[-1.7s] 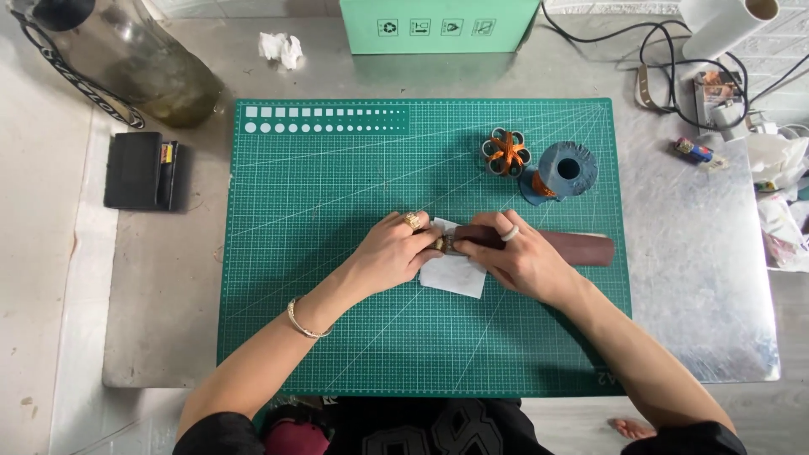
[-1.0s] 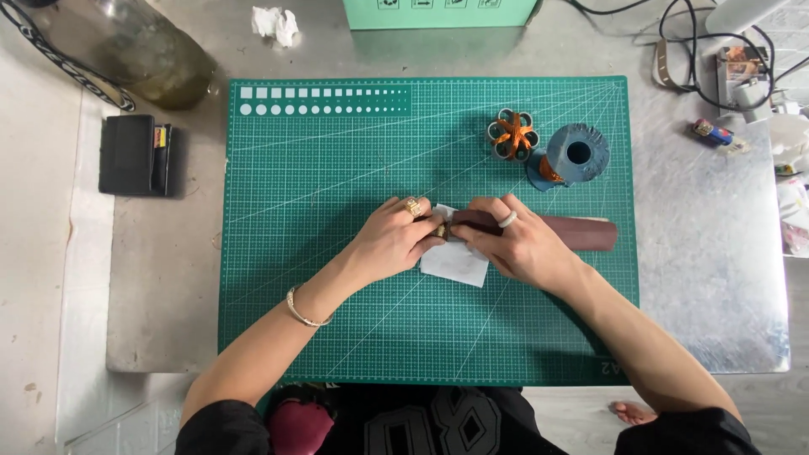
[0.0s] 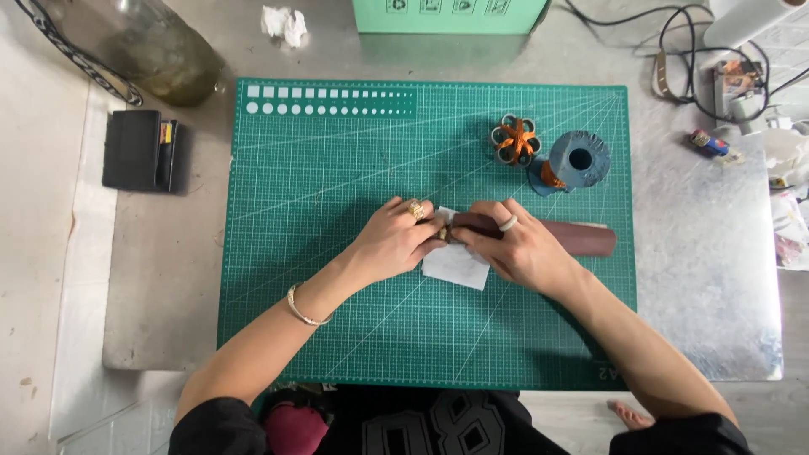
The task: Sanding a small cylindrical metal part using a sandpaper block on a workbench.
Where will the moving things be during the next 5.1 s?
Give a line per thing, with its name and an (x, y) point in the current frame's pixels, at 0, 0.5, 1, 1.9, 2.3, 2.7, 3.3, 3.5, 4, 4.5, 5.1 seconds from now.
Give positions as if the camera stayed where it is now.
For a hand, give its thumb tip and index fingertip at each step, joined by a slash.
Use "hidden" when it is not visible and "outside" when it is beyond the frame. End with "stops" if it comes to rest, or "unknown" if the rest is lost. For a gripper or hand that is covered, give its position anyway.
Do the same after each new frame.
reddish-brown sandpaper block: (540, 234) (543, 236) (532, 235) (538, 238) (543, 232) (537, 278) (494, 294) (492, 291) (485, 292) stops
right hand: (466, 242)/(458, 234) (471, 245)/(465, 239) (459, 246)/(451, 239) (472, 244)/(466, 236) (490, 228)/(482, 204) (505, 231)/(509, 226) (468, 229)/(484, 241) (464, 230)/(477, 233) (462, 226)/(475, 231) (461, 223)/(478, 231) (456, 225)/(469, 232)

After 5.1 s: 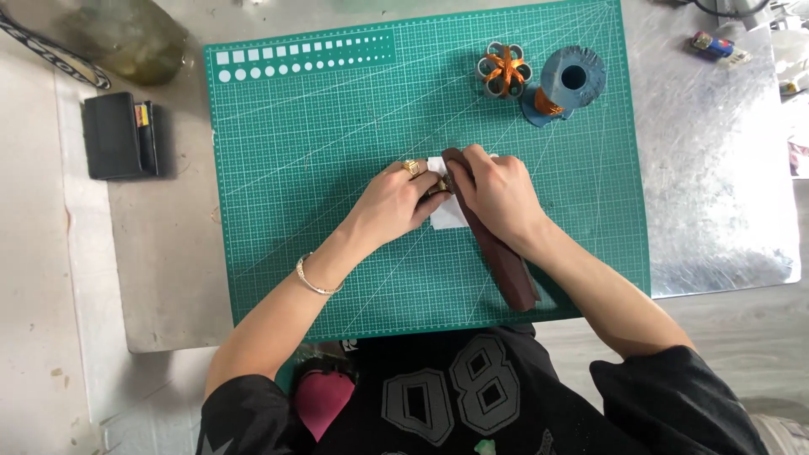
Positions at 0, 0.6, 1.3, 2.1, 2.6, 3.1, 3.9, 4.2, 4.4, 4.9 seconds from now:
reddish-brown sandpaper block: (488, 234) (491, 241) (491, 207) (472, 175) stops
right hand: (454, 167)/(469, 173) (449, 170)/(467, 179) (488, 215)/(516, 203) (470, 180)/(484, 180) (464, 177)/(483, 180) stops

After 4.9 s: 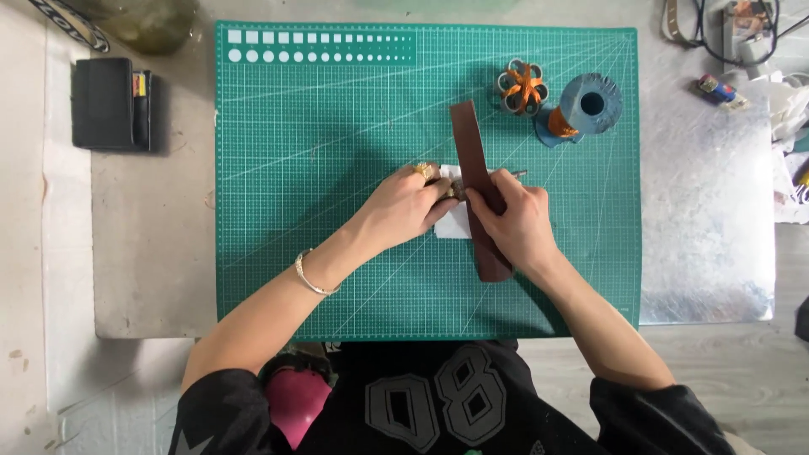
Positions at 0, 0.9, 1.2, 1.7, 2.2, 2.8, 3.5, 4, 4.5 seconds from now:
reddish-brown sandpaper block: (479, 188) (481, 189) (484, 189) (484, 192) (486, 193) (477, 198) (483, 194) (485, 199) (497, 205)
right hand: (471, 191)/(489, 196) (473, 191)/(489, 198) (473, 193)/(492, 194) (473, 191)/(489, 196) (475, 192)/(490, 196) (465, 199)/(477, 198) (470, 198)/(483, 199) (472, 201)/(486, 203) (491, 206)/(495, 157)

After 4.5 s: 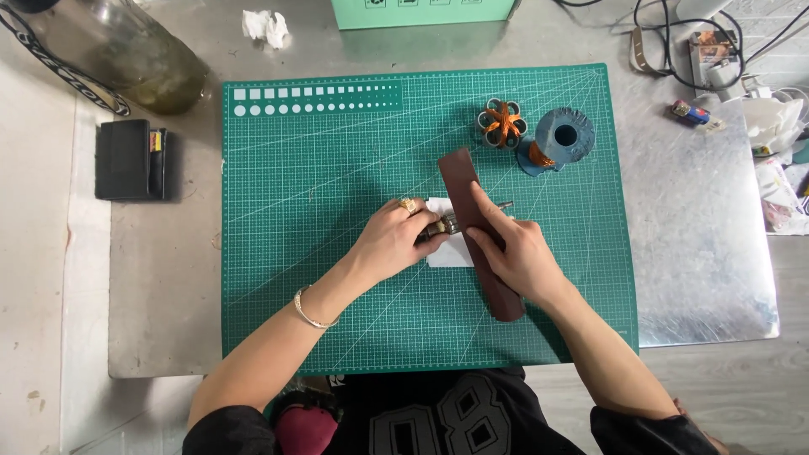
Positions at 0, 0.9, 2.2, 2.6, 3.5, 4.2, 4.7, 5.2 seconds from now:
right hand: (475, 235)/(475, 189) (475, 234)/(463, 195) (472, 236)/(461, 196) (474, 234)/(464, 195) (475, 233)/(464, 197) (470, 229)/(460, 192) (467, 229)/(456, 194) (465, 230)/(453, 196)

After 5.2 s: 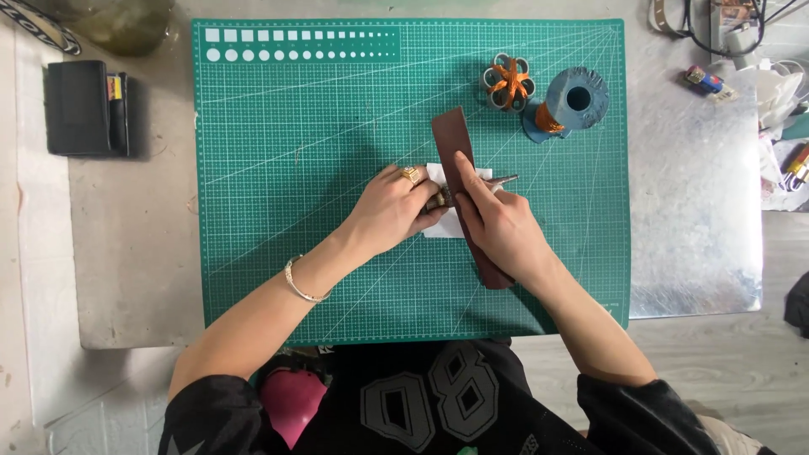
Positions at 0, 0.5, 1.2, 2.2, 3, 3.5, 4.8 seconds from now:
reddish-brown sandpaper block: (471, 197) (471, 196) (468, 198) (470, 191) (596, 238) (517, 235) (461, 192)
small cylindrical metal part: (449, 197) (445, 195) (445, 198) (442, 196) (464, 188) (461, 188) (447, 191)
left hand: (444, 208)/(435, 195) (444, 208)/(436, 192) (444, 211)/(436, 195) (447, 209)/(440, 191) (445, 203)/(444, 181) (446, 203)/(437, 187) (441, 204)/(436, 190)
right hand: (466, 199)/(456, 162) (466, 199)/(456, 162) (464, 200)/(454, 163) (461, 193)/(453, 151) (596, 212)/(591, 200) (506, 250)/(518, 190) (457, 199)/(463, 143)

